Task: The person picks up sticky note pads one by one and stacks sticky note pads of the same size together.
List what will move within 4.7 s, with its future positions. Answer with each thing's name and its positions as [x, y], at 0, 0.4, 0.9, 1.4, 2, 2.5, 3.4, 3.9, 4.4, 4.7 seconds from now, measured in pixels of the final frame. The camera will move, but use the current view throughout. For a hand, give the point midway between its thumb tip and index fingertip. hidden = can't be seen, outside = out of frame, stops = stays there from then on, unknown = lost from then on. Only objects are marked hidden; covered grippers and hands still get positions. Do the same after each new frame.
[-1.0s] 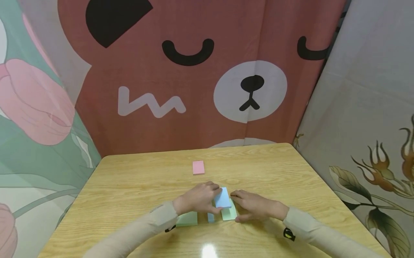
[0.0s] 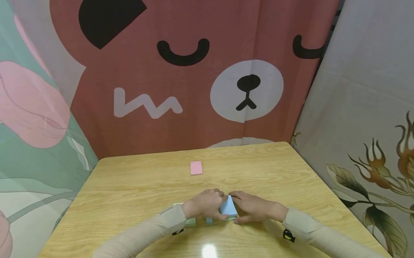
left hand: [229, 210] [229, 211] [229, 212] [229, 211] [231, 208] [226, 196] [207, 177] [201, 170] stops

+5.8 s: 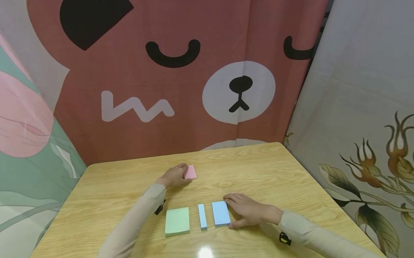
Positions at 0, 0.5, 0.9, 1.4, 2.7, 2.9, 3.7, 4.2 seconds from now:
pink sticky note pad: [190, 172] [189, 172] [189, 173] [189, 173] [188, 178] [190, 178] [194, 180] [197, 183]
left hand: [192, 176] [192, 176] [191, 175] [191, 178] [190, 183] [192, 185] [195, 187] [199, 187]

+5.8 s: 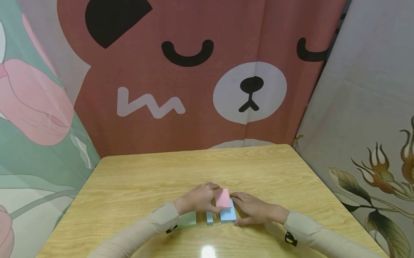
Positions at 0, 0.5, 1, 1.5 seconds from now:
pink sticky note pad: [223, 199] [227, 203] [227, 205] [228, 208]
left hand: [224, 202] [229, 208] [231, 208] [231, 212]

